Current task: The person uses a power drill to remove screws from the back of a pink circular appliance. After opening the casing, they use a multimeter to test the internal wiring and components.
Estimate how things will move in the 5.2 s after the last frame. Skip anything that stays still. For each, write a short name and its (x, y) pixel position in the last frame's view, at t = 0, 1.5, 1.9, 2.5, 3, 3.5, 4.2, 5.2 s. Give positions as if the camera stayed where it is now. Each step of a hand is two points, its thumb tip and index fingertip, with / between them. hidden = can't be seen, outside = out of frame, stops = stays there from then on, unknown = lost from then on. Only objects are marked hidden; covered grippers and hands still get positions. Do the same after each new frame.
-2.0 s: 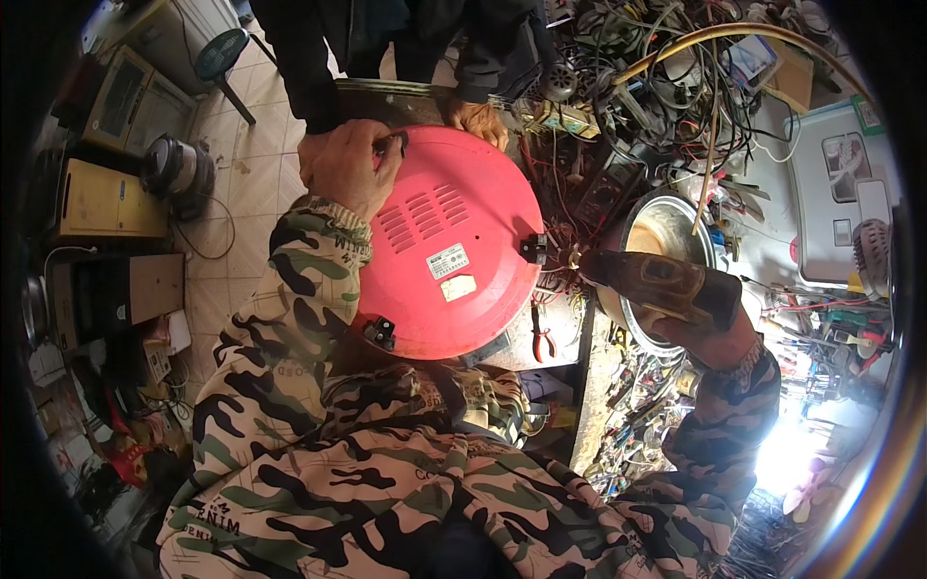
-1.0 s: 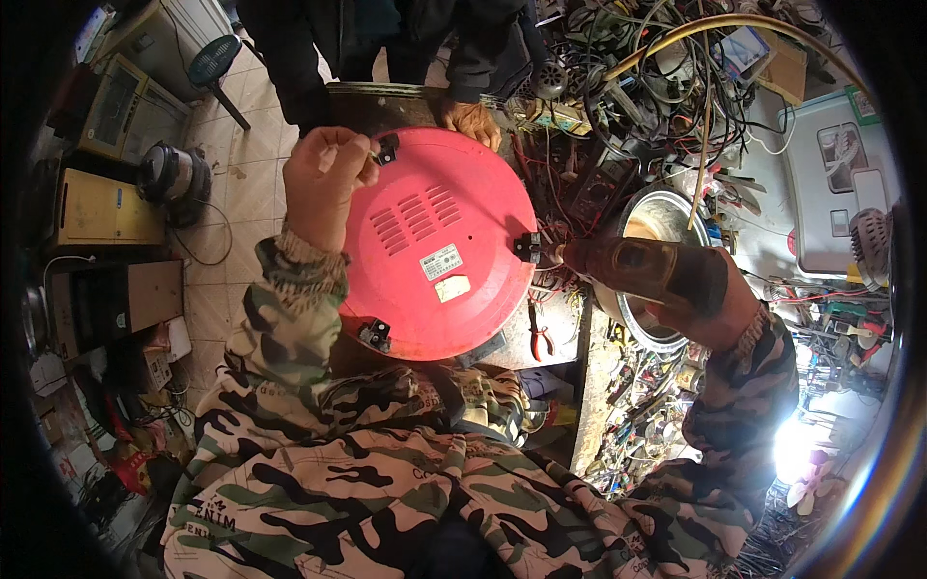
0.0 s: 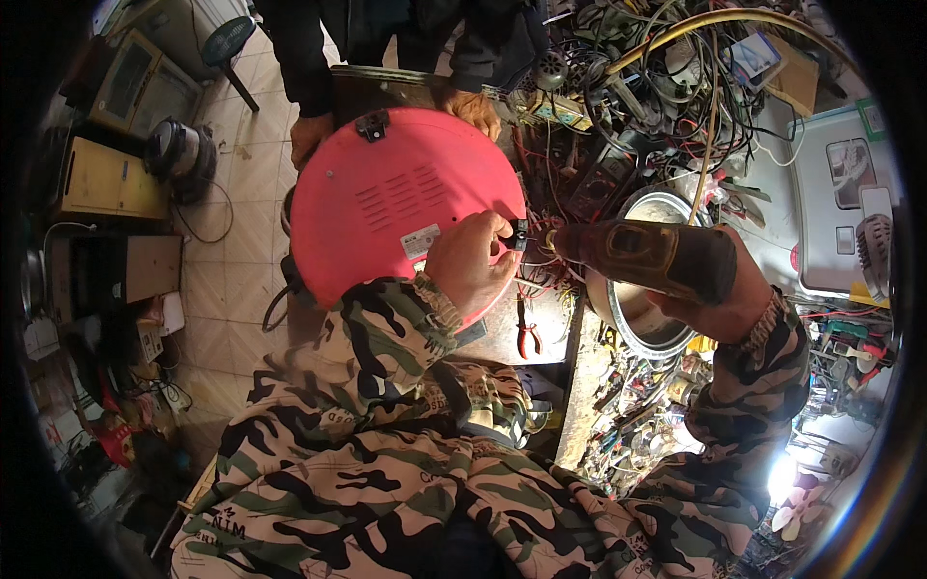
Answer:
cordless power drill: (645, 255) (691, 287) (609, 335) (507, 348) (502, 388) (479, 397) (493, 383) (505, 369)
left hand: (515, 254)/(503, 234) (533, 223)/(517, 220) (291, 222)/(307, 222) (383, 325)/(357, 296) (381, 316)/(358, 293) (382, 323)/(361, 300) (378, 328)/(368, 293) (370, 322)/(373, 309)
right hand: (660, 303)/(651, 252) (698, 329)/(699, 287) (623, 369)/(620, 325) (500, 394)/(488, 354) (490, 417)/(475, 366) (461, 415)/(462, 375) (451, 424)/(468, 377) (478, 425)/(472, 357)

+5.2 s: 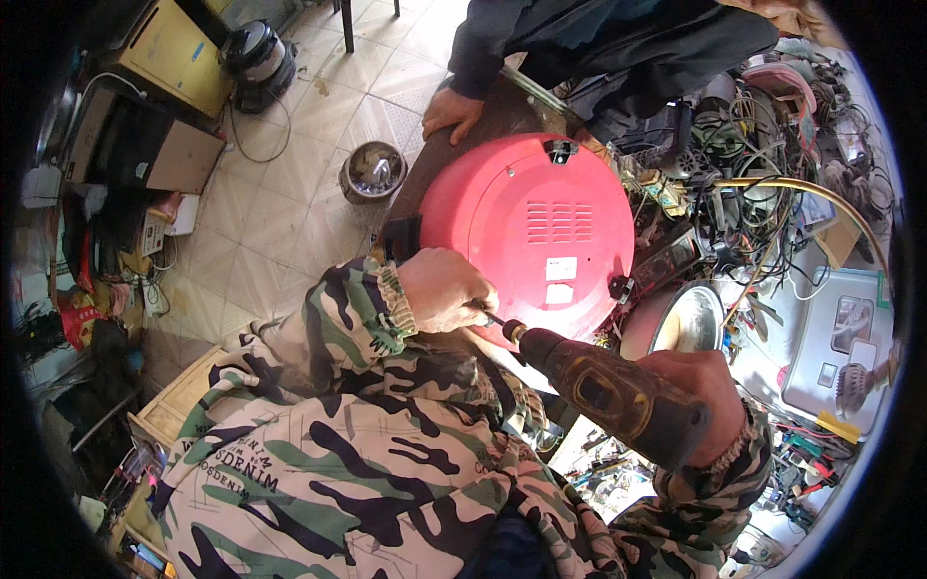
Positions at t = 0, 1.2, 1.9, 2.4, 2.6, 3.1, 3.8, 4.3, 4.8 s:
cordless power drill: (611, 392) (636, 425) (592, 437) (618, 472) (624, 453) (609, 429) (644, 438) stops
pink round vented base cover: (547, 240) (547, 240) (547, 240) (547, 240) (547, 240) (547, 240) (538, 239) (549, 242) (575, 203)
left hand: (480, 316)/(487, 305) (577, 101)/(569, 107) (517, 143)/(514, 136) (505, 111)/(514, 106) (502, 88)/(503, 82) (464, 192)/(449, 145) (472, 312)/(468, 273) (476, 317)/(469, 283) (430, 262)/(440, 232)
right hand: (622, 430)/(625, 379) (595, 441)/(607, 417) (550, 443)/(560, 432) (587, 475)/(601, 472) (592, 458)/(617, 465) (589, 440)/(610, 445) (604, 286)/(621, 283) (633, 284)/(642, 288) (708, 229)/(717, 185)

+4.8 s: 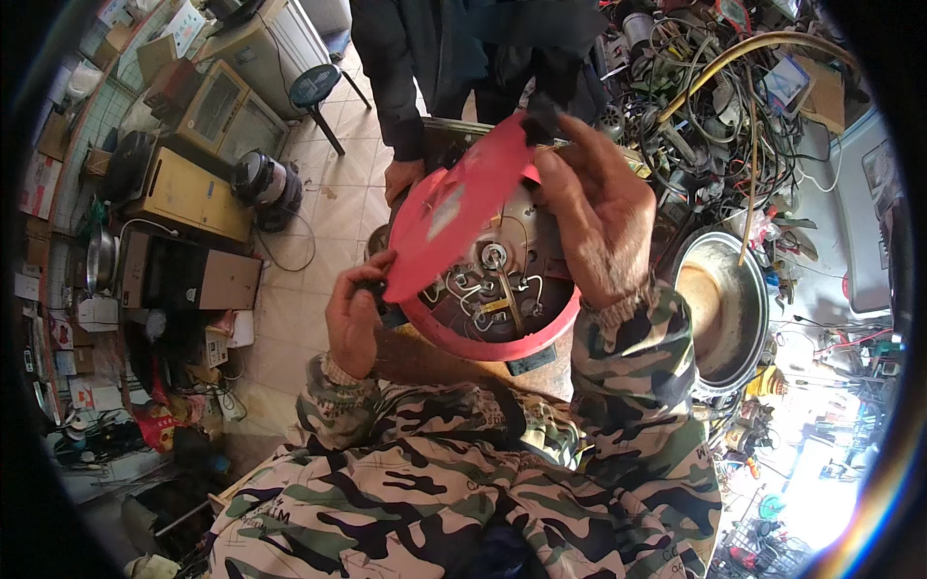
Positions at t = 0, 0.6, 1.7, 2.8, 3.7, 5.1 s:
pink round vented base cover: (456, 207) (383, 153) (347, 191) (373, 275) (377, 248) hidden
pink round cooker body: (488, 268) (488, 268) (490, 262) (518, 279) (493, 277) (504, 282)
left hand: (363, 291)/(380, 271) (340, 255)/(335, 233) (310, 254)/(316, 244) (390, 348)/(397, 321) (377, 330)/(400, 337) (487, 394)/(499, 372)
right hand: (541, 160)/(555, 119) (581, 235)/(590, 215) (534, 331)/(562, 309) (577, 332)/(605, 295) (597, 367)/(593, 365) (578, 263)/(586, 259)

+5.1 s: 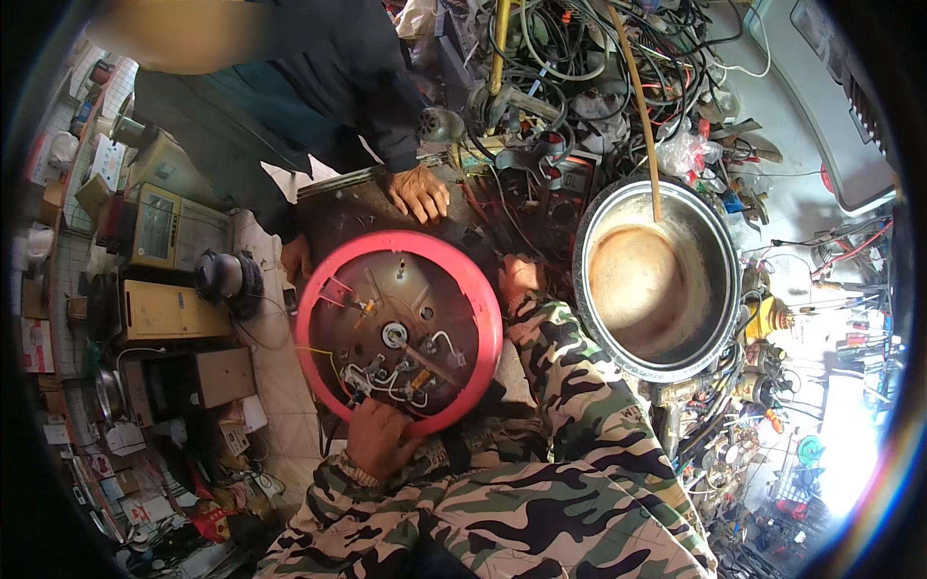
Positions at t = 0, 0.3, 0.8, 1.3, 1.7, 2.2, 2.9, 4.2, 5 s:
pink round cooker body: (398, 333) (397, 337) (397, 338) (409, 340) (410, 342) (411, 342) (413, 337) (431, 324) (427, 322)
left hand: (414, 442)/(409, 424) (414, 448)/(409, 426) (417, 448)/(408, 431) (426, 450)/(418, 433) (425, 452)/(418, 434) (426, 453)/(420, 435) (428, 446)/(419, 420) (338, 350)/(320, 334) (332, 355)/(314, 336)
right hand: (498, 271)/(506, 264) (499, 257)/(510, 256) (489, 207)/(488, 213) (505, 191)/(504, 190) (511, 189)/(512, 189) (508, 180)/(511, 185) (518, 174)/(519, 179) (871, 179)/(841, 95) (804, 49)/outside

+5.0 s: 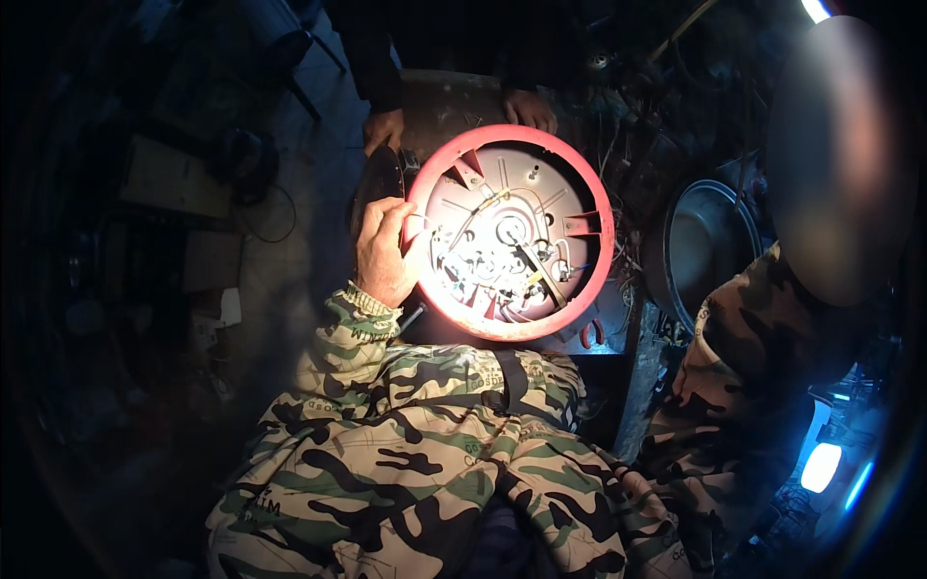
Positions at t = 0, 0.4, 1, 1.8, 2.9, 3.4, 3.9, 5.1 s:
metal inner pot: (707, 253) (707, 253) (707, 253) (707, 253) (707, 253) (706, 267) (712, 268) (719, 273)
left hand: (423, 234)/(412, 206) (420, 234)/(414, 205) (414, 236)/(409, 204) (452, 301)/(434, 252) (450, 299)/(436, 248) (448, 298)/(430, 250) (444, 299)/(430, 253) (451, 300)/(445, 256)
right hand: (878, 153)/(867, 120) (880, 160)/(866, 120) (577, 288)/(604, 262) (577, 296)/(597, 269) (605, 329)/(608, 325) (685, 317)/(656, 302) (690, 320)/(682, 310) (607, 296)/(611, 285)

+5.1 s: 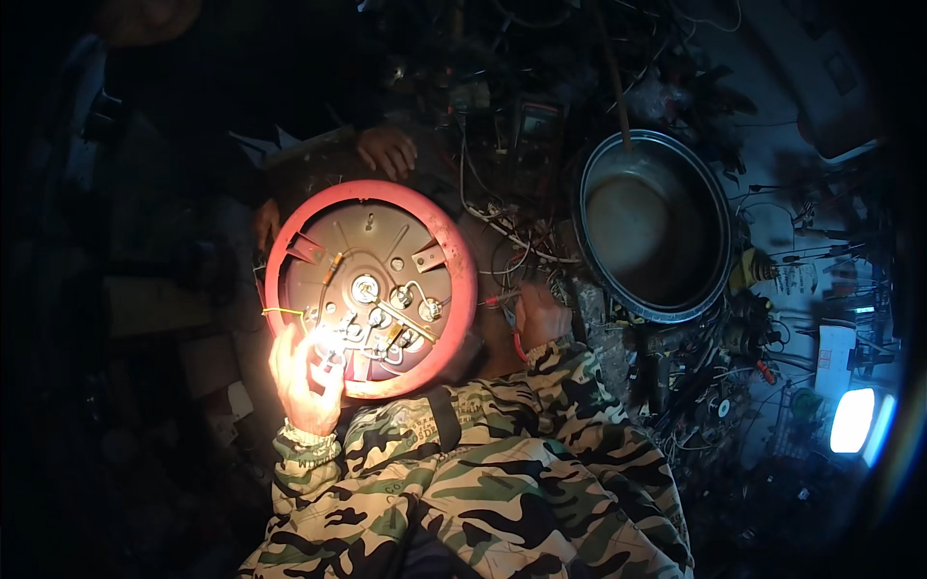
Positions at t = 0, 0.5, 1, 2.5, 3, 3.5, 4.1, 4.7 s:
multimeter probe with red lead: (501, 300) (420, 384) (395, 370) (451, 374) (431, 368) (352, 396) (320, 409) (284, 325)
multimeter probe with black lead: hidden hidden hidden hidden hidden (496, 392) (490, 357) (459, 315)
left hand: (332, 369)/(306, 336) (424, 410)/(432, 396) (397, 388)/(406, 391) (447, 408)/(466, 400) (428, 405)/(466, 398) (350, 407)/(360, 388) (324, 409)/(317, 400) (295, 324)/(296, 320)
right hand: (522, 301)/(522, 288) (448, 353)/(447, 331) (540, 236)/(548, 212) (502, 351)/(521, 312) (441, 414)/(441, 395) (501, 367)/(470, 388) (474, 354)/(468, 346) (430, 305)/(432, 298)

